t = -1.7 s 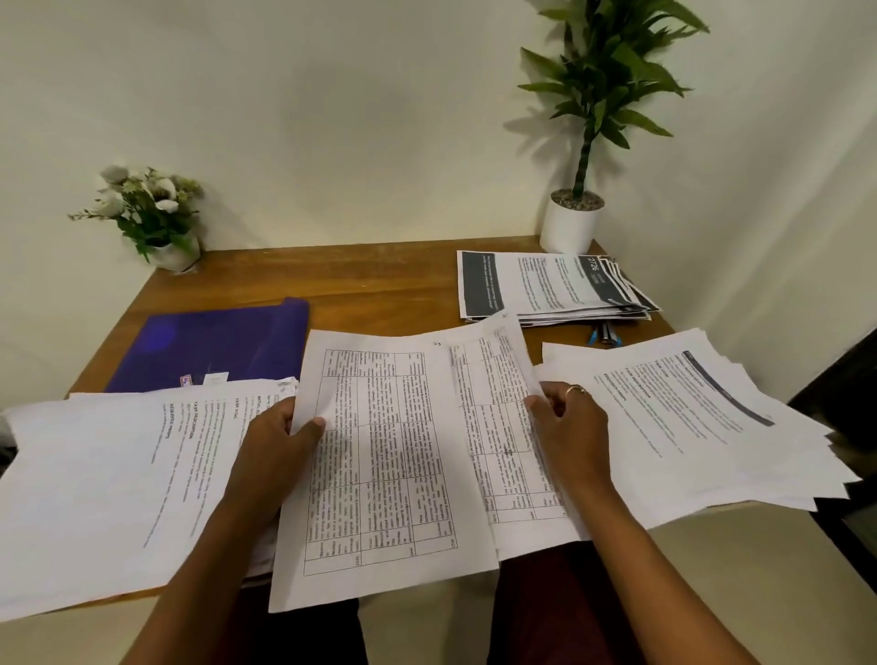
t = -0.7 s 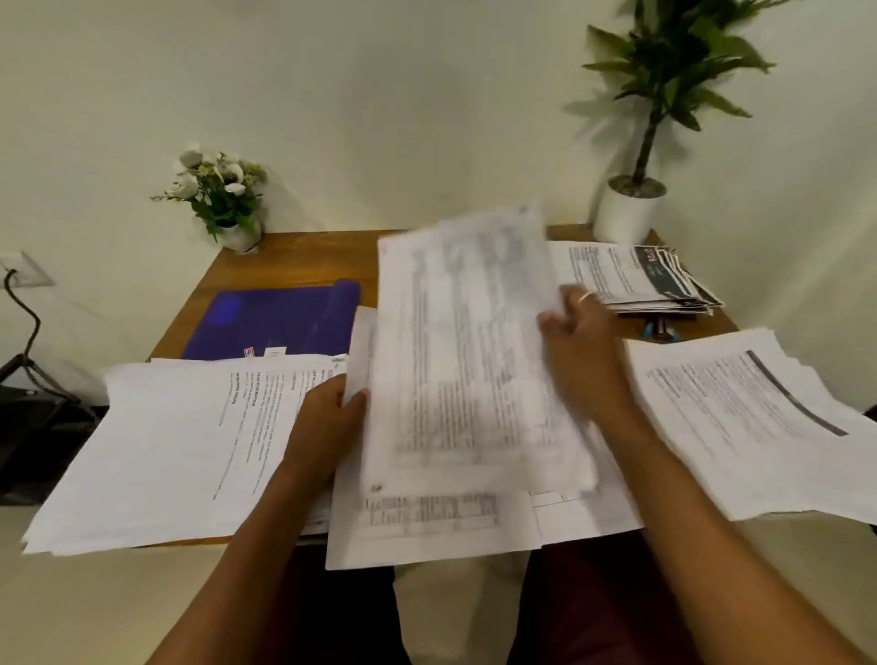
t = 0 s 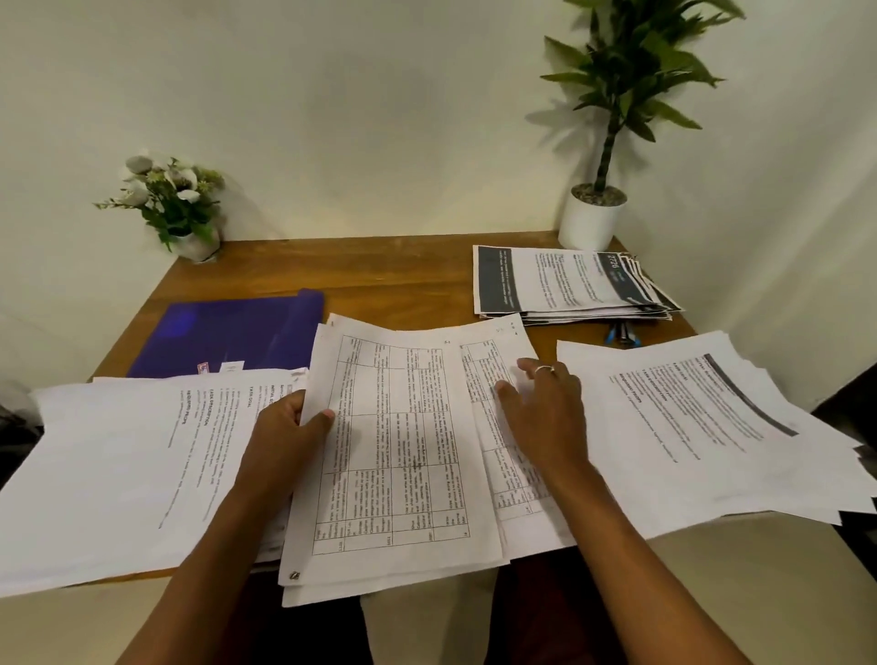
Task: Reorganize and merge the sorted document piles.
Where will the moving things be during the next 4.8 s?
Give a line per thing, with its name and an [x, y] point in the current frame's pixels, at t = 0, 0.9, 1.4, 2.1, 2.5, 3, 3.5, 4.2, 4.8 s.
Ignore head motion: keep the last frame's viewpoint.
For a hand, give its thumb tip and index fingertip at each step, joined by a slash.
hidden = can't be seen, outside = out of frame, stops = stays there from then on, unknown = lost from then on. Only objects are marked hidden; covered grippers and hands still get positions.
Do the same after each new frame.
stack of table-printed papers: [393, 459] [393, 456] [395, 454] [393, 452] [391, 454] [390, 461] [394, 458] [394, 449] [391, 436]
table-printed sheet: [510, 439] [511, 429] [509, 428] [521, 364] [494, 310] [387, 463] [391, 457] [390, 450] hidden
table-printed sheet: hidden hidden hidden [542, 497] [542, 497] [542, 497] [542, 497] [521, 429] [479, 430]
left hand: [328, 406]/[331, 396] [329, 407]/[330, 394] [329, 406]/[329, 393] [328, 405]/[329, 394] [330, 406]/[329, 392] [302, 378]/[326, 386] [329, 404]/[326, 390] [325, 404]/[322, 390] [309, 390]/[305, 385]
right hand: [498, 377]/[521, 359] [522, 363]/[526, 369] [513, 370]/[534, 349] [593, 287]/[586, 283] [605, 241]/[595, 236] [440, 400]/[440, 376] [503, 380]/[528, 356] [505, 351]/[514, 354] [438, 349]/[434, 343]

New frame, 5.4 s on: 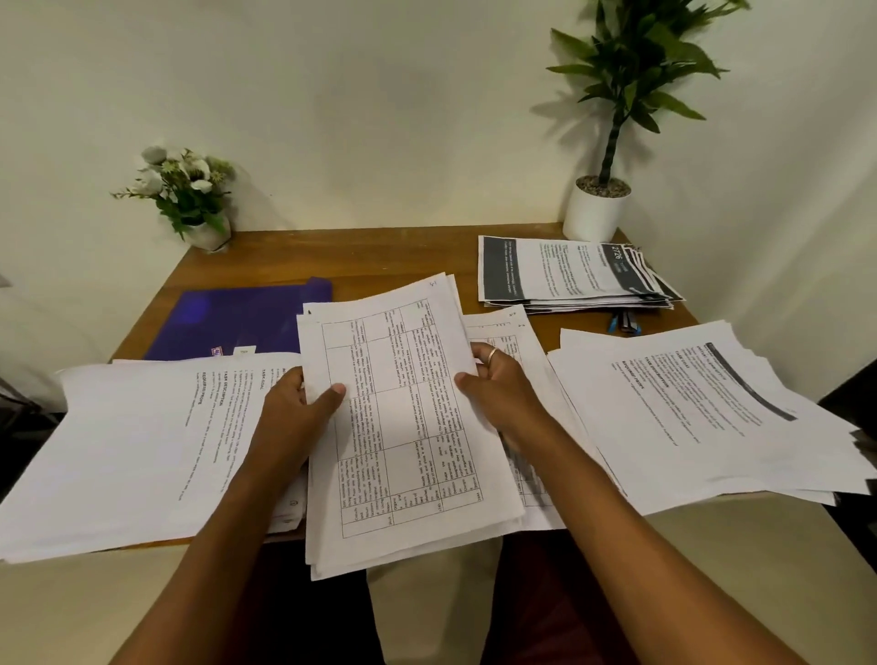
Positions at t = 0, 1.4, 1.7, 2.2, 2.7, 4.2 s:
table-printed sheet: [528, 404] [528, 404] [528, 404] [527, 414] [522, 411] [544, 352]
right hand: [450, 371]/[450, 351] [452, 335]/[444, 333] [520, 345]/[532, 339] [496, 358]/[529, 341] [497, 354]/[514, 354] [554, 287]/[552, 291]

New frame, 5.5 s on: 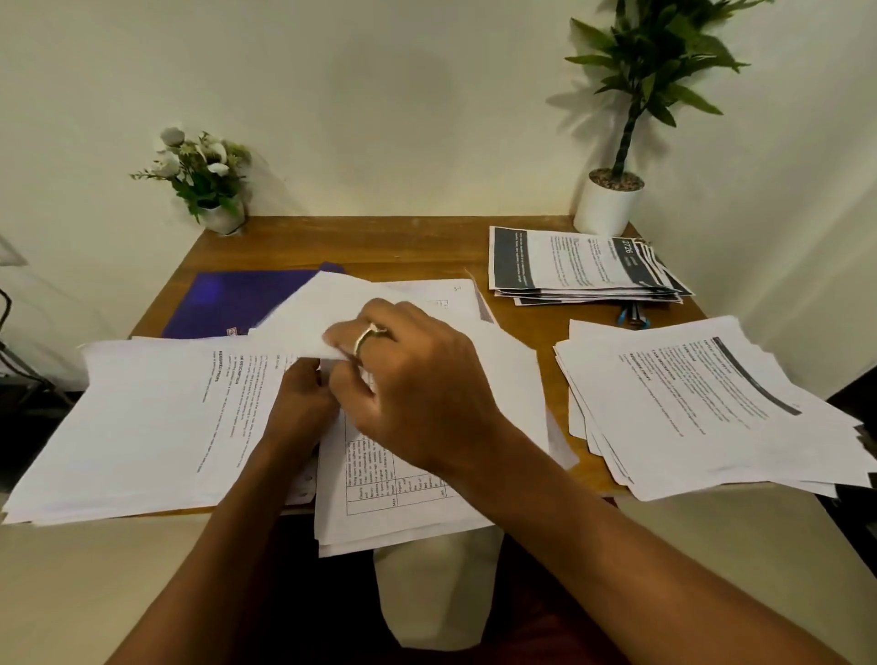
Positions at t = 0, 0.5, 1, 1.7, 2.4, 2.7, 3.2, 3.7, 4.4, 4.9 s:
stack of table-printed papers: hidden [394, 449] [413, 475] [406, 406] [405, 400] [406, 401] [411, 420] [410, 416] [465, 379] [483, 395]
table-printed sheet: [432, 343] [302, 315] [424, 375] [537, 353] [522, 378] [528, 406] hidden hidden hidden hidden
thin pile of table-printed sheets: [555, 439] [555, 439] [555, 439] [555, 439] [555, 439] [555, 439] [540, 421] [543, 419] [538, 401] hidden
right hand: [343, 355]/[348, 325] [353, 293]/[356, 277] [488, 284]/[484, 280] [600, 310]/[597, 314] [506, 307]/[502, 307] [461, 301]/[457, 299] [495, 357]/[525, 350] [499, 356]/[511, 361] [524, 327]/[511, 324] [508, 353]/[512, 337]

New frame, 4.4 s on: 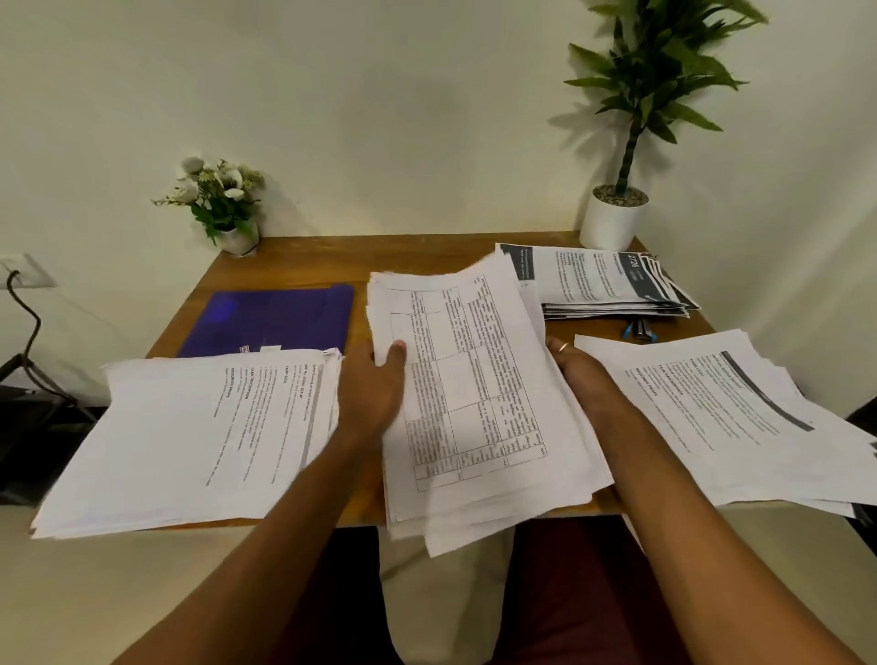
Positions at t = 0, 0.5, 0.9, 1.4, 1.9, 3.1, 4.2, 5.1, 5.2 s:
stack of table-printed papers: [469, 395] [483, 411] [469, 284] [460, 294] [457, 314] [345, 295] [281, 294] stops
left hand: [397, 339]/[388, 332] [424, 349]/[410, 342] [409, 255]/[414, 253] [418, 345]/[401, 324] [391, 343]/[389, 336] [279, 322]/[275, 314] [327, 268]/[301, 241] [717, 439]/[681, 386] [734, 470]/[693, 396]
right hand: [528, 343]/[515, 340] [512, 369]/[517, 353] [514, 286]/[525, 266] [503, 325]/[504, 316] [543, 267]/[547, 249] [408, 317]/[423, 297] [428, 309]/[427, 299] [726, 444]/[756, 425] [738, 458]/[803, 443]

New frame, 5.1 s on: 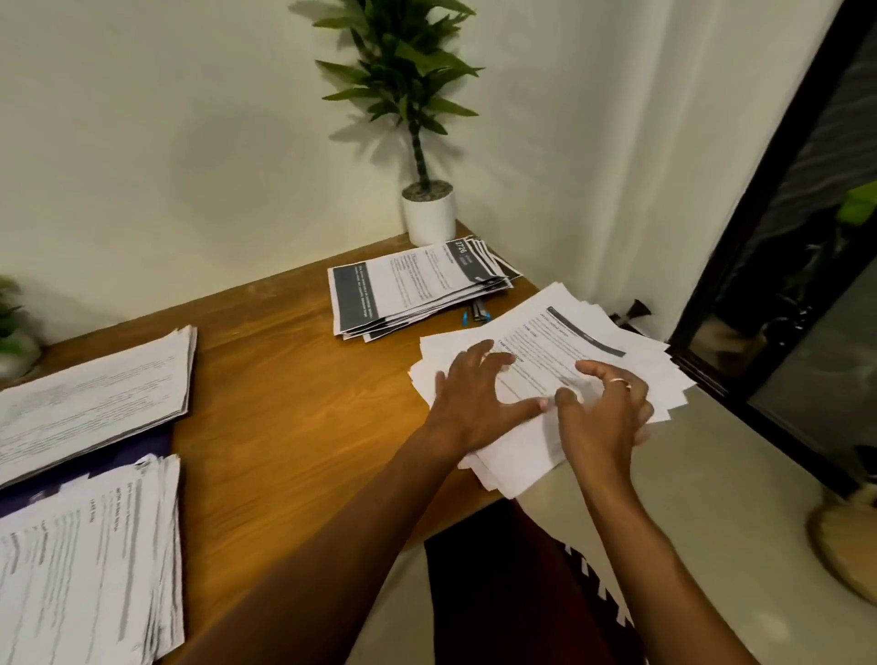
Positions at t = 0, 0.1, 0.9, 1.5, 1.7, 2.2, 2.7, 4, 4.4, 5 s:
stack of papers with dark header bars: [548, 377] [546, 379] [536, 385] [512, 355] [421, 377] [311, 392] [279, 349] [372, 468] [372, 463] [340, 472]
sheet with dark header bar: hidden hidden hidden hidden hidden hidden hidden [370, 467] [372, 459] [373, 427]
left hand: [548, 397]/[513, 356] [569, 419]/[528, 360] [566, 429]/[547, 393] [422, 351]/[387, 317] [348, 380]/[353, 363] [243, 400]/[221, 384] [194, 347]/[188, 336] [271, 422]/[259, 420] [275, 419]/[261, 413] [258, 411]/[208, 386]
right hand: [560, 396]/[575, 371] [573, 404]/[613, 372] [578, 397]/[653, 378] [578, 371]/[592, 332] [479, 366]/[481, 324] [350, 359]/[347, 350] [320, 318]/[318, 292] [376, 394]/[398, 344] [385, 384]/[400, 384] [415, 351]/[412, 348]

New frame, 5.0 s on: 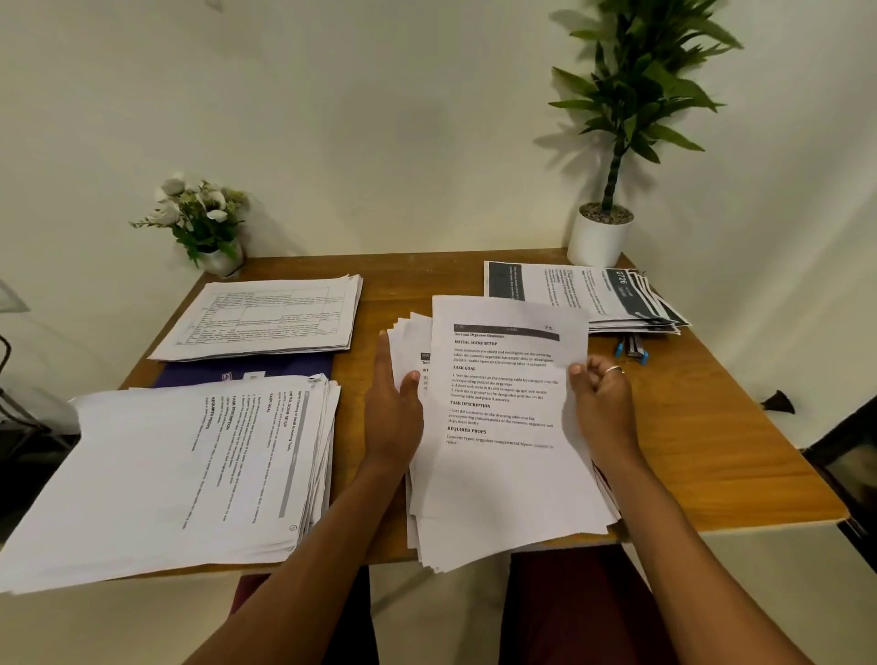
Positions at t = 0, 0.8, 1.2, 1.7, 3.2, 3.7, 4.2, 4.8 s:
stack of papers with dark header bars: [473, 452] [491, 419] stops
sheet with dark header bar: [507, 422] [449, 515] [450, 511] [456, 494] [431, 503] [418, 509] [404, 515] [405, 521]
sheet with dark header bar: hidden [505, 389] [507, 391] [531, 402] [444, 351] [396, 332] [484, 487] [483, 480]
left hand: [420, 370]/[385, 333] [397, 443]/[414, 439] [400, 437]/[414, 435] [405, 402]/[390, 381] [402, 402]/[400, 400] unknown
right hand: [573, 366]/[570, 362] [549, 388]/[532, 377] [512, 384]/[532, 348] [552, 361]/[551, 364] [498, 273]/[484, 255] [473, 247]/[462, 242] [518, 398]/[513, 401] [521, 396]/[522, 381]

